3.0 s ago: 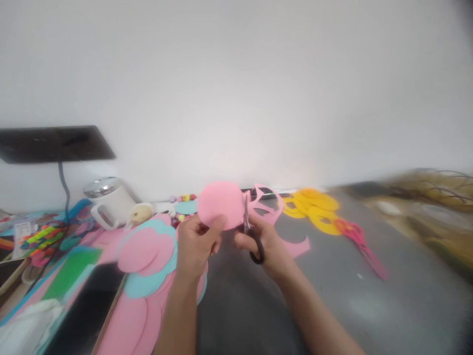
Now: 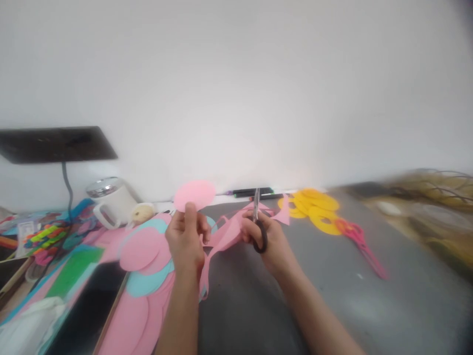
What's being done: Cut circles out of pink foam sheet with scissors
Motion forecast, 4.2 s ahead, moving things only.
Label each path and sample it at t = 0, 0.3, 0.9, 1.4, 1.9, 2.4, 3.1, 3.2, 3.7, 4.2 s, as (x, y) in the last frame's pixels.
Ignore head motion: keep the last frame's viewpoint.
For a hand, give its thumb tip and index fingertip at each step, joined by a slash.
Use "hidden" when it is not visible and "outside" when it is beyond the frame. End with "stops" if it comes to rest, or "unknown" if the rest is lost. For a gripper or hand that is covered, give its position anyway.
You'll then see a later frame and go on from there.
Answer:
black-handled scissors: (257, 221) (261, 218) (276, 214) (272, 216) (278, 215) (246, 232) (250, 231) (250, 230) (250, 229) (252, 227)
pink foam sheet with cutouts: (233, 230) (232, 230) (229, 222) (231, 223) (211, 208) (220, 204) (221, 204) (221, 205) (221, 207) (223, 209)
pink foam circle: (194, 196) (193, 206) (189, 231) hidden hidden hidden hidden hidden hidden hidden
left hand: (197, 199)/(196, 223) (198, 202)/(198, 230) (227, 216)/(225, 223) (224, 215)/(217, 206) (214, 208)/(207, 208) (220, 211)/(212, 204) (233, 222)/(222, 220) unknown
right hand: (241, 222)/(244, 224) (245, 218)/(250, 224) (262, 208)/(263, 213) (254, 210)/(256, 209) (259, 210)/(261, 208) (231, 244)/(232, 231) (233, 238)/(237, 233) (234, 237)/(238, 234) (235, 234)/(238, 232) (237, 231)/(242, 232)

